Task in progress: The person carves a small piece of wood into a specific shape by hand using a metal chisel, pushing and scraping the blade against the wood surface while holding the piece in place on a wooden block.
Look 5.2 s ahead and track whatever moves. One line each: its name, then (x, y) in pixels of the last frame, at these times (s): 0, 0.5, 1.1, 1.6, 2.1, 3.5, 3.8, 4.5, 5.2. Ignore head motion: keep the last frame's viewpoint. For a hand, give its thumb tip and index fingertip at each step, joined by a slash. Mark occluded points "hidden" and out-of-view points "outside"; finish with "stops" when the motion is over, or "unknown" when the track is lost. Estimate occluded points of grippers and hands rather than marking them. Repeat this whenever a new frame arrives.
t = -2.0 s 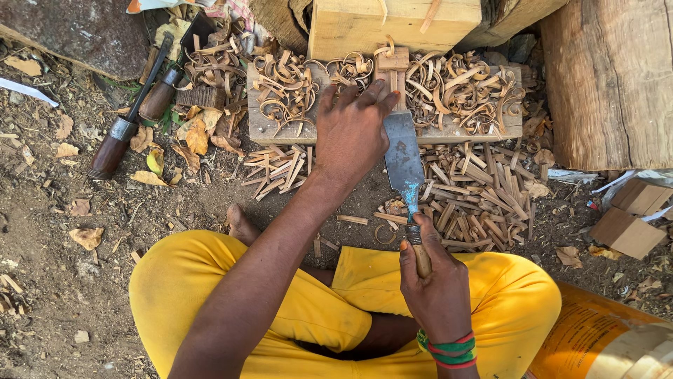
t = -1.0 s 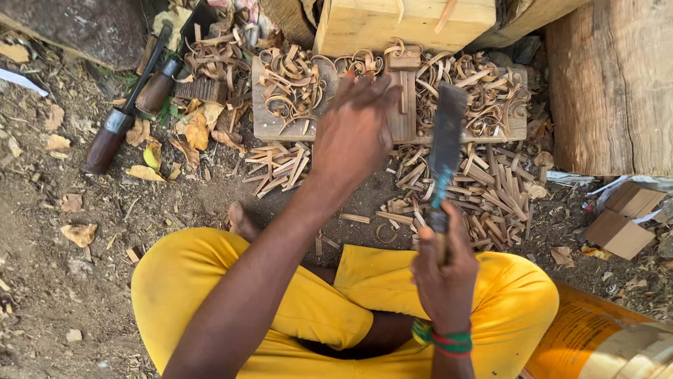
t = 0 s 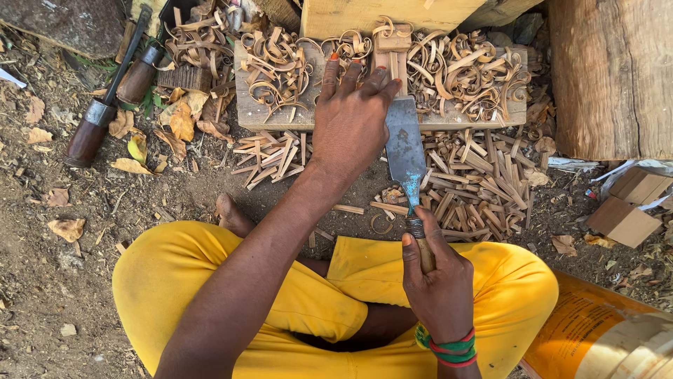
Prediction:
wide metal chisel with wooden handle: (410, 180) (413, 180) (398, 137) (418, 187) (411, 180) (407, 166) (399, 140) (435, 183) (405, 183)
left hand: (371, 114)/(394, 85) (398, 153)/(403, 126) (392, 124)/(409, 93) (376, 107)/(401, 81) (363, 101)/(396, 77) (407, 144)/(406, 120) (404, 129)/(407, 104) (381, 103)/(395, 83) (364, 107)/(393, 79)
right hand: (407, 236)/(420, 209) (405, 242)/(419, 213) (390, 189)/(405, 154) (414, 243)/(429, 215) (407, 236)/(420, 209) (402, 214)/(413, 181) (392, 197)/(408, 162) (421, 237)/(435, 214) (398, 241)/(416, 212)

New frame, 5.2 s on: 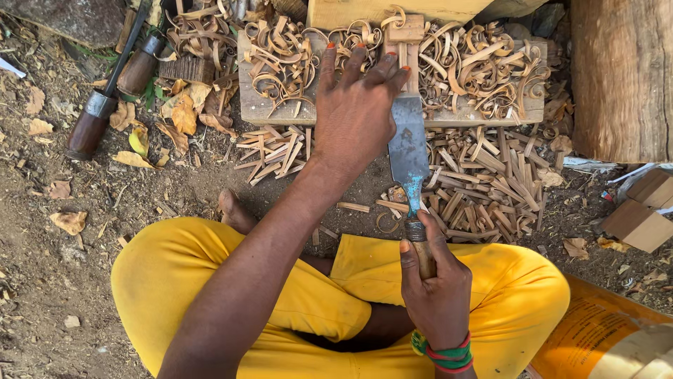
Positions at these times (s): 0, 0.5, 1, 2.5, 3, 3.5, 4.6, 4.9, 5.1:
wide metal chisel with wooden handle: (413, 181) (414, 179) (417, 172) (420, 182) (407, 154) (411, 132) (418, 184) stops
left hand: (372, 101)/(403, 72) (375, 99)/(405, 72) (381, 108)/(407, 73) (402, 135)/(408, 104) (410, 128)/(415, 98) (378, 143)/(406, 108) (377, 91)/(397, 65) (372, 90)/(400, 69) (375, 87)/(404, 68)
right hand: (404, 241)/(423, 212) (406, 240)/(422, 213) (408, 229)/(422, 202) (412, 240)/(422, 215) (400, 209)/(409, 179) (400, 183)/(411, 152) (399, 241)/(423, 211) stops

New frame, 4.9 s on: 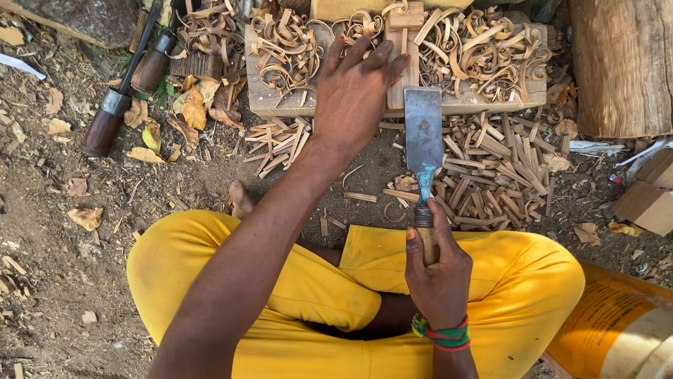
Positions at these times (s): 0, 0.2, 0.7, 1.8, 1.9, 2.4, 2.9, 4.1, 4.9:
wide metal chisel with wooden handle: (425, 172) (422, 168) (413, 165) (413, 163) (414, 163) (408, 158) (426, 147) (421, 152) (448, 173)
left hand: (375, 83)/(402, 60) (378, 80)/(406, 59) (373, 88)/(405, 56) (375, 90)/(405, 59) (376, 85)/(408, 56) (410, 133)/(416, 95) (384, 117)/(407, 89) (400, 117)/(401, 100) (381, 89)/(411, 63)
right hand: (409, 229)/(432, 200) (409, 227)/(431, 198) (403, 227)/(424, 195) (404, 224)/(419, 189) (402, 226)/(418, 190) (394, 207)/(409, 167) (407, 202)/(418, 171) (407, 208)/(422, 174) (429, 222)/(443, 194)

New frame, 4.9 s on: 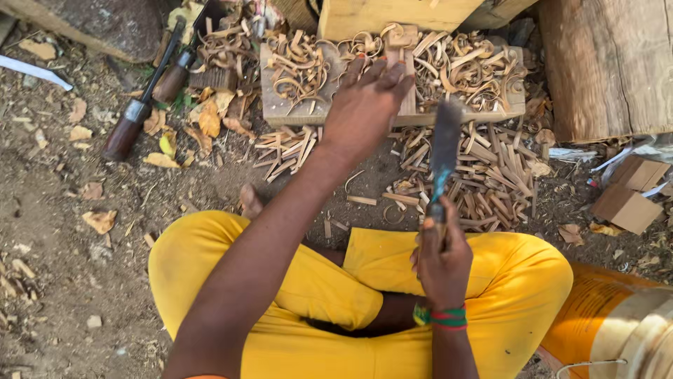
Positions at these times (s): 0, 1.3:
wide metal chisel with wooden handle: (442, 177) (413, 144)
left hand: (379, 102)/(405, 79) (398, 117)/(398, 101)
right hand: (426, 222)/(438, 197) (404, 190)/(413, 160)

